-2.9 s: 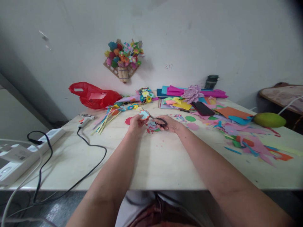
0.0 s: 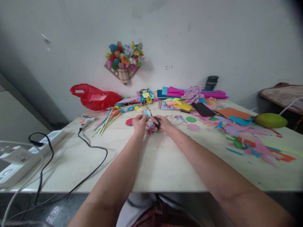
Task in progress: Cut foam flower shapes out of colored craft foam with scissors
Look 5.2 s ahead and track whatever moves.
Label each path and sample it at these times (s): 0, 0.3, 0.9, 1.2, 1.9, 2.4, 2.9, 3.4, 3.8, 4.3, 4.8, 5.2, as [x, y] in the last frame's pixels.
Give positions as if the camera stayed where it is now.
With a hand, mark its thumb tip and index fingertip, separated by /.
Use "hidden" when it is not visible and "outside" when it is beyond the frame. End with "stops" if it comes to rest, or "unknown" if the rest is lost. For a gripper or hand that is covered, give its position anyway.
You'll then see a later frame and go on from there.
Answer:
black-handled scissors: [155, 120] [155, 120] [156, 120] [156, 120] [162, 115] [160, 115] [159, 116] [160, 117] [157, 118] [154, 120] stops
light blue foam flower with red backing: [147, 114] [147, 114] [146, 115] [145, 115] [151, 119] [156, 125] [153, 121] [148, 117] [143, 114] stops
left hand: [148, 114]/[147, 118] [147, 114]/[146, 118] [147, 115]/[145, 117] [146, 115]/[144, 118] [152, 119]/[149, 121] [156, 124]/[154, 125] [154, 121]/[151, 122] [149, 116]/[148, 117] [145, 114]/[144, 114] stops
right hand: [150, 117]/[151, 120] [150, 118]/[151, 120] [151, 119]/[153, 121] [151, 120]/[154, 122] [157, 116]/[158, 116] [157, 120]/[157, 115] [155, 120]/[156, 116] [155, 117]/[156, 117] [153, 117]/[154, 120] [151, 119]/[151, 123] stops

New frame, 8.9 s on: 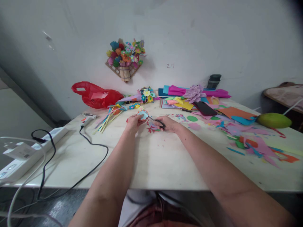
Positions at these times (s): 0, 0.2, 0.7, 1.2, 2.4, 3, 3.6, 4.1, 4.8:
black-handled scissors: [156, 121] [156, 121] [156, 121] [156, 120] [156, 118] [156, 118] [156, 119] [156, 119] [162, 113]
light blue foam flower with red backing: [143, 115] [143, 115] [144, 115] [144, 115] [148, 116] [149, 115] [148, 115] [147, 116] [152, 119]
left hand: [143, 115]/[144, 114] [143, 115]/[144, 115] [144, 115]/[144, 115] [144, 115]/[144, 113] [146, 116]/[145, 115] [148, 115]/[144, 118] [147, 116]/[144, 117] [147, 116]/[143, 118] [151, 119]/[148, 120]
right hand: [151, 122]/[155, 125] [152, 123]/[155, 125] [152, 122]/[153, 125] [152, 121]/[154, 124] [153, 119]/[155, 122] [152, 119]/[155, 121] [150, 121]/[153, 121] [152, 121]/[153, 121] [156, 115]/[159, 113]

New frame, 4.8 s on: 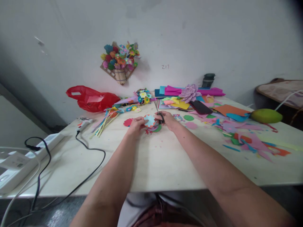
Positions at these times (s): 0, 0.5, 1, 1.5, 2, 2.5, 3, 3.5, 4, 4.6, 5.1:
light blue foam flower with red backing: [149, 120] [151, 122] [149, 120] [149, 120] [153, 122] [150, 120] [152, 123] [154, 126] [153, 124] [149, 120] [152, 124]
left hand: [148, 121]/[145, 121] [151, 122]/[147, 123] [148, 120]/[145, 121] [148, 120]/[146, 122] [152, 123]/[149, 124] [149, 122]/[149, 123] [152, 123]/[149, 124] [155, 125]/[151, 127] [154, 124]/[151, 124] [151, 120]/[149, 120] [154, 124]/[152, 123]
right hand: [153, 116]/[155, 114] [154, 117]/[155, 112] [154, 114]/[156, 114] [153, 115]/[154, 113] [154, 114]/[156, 113] [156, 122]/[158, 120] [154, 117]/[155, 117] [153, 120]/[155, 116] [152, 120]/[153, 114] [151, 117]/[154, 113] [152, 117]/[154, 112]

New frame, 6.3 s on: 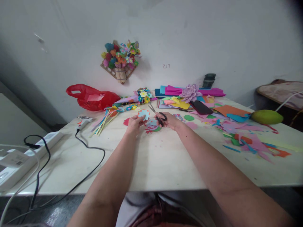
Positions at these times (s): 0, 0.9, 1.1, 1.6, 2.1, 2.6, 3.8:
right hand: [155, 114]/[155, 118] [152, 122]/[155, 124] stops

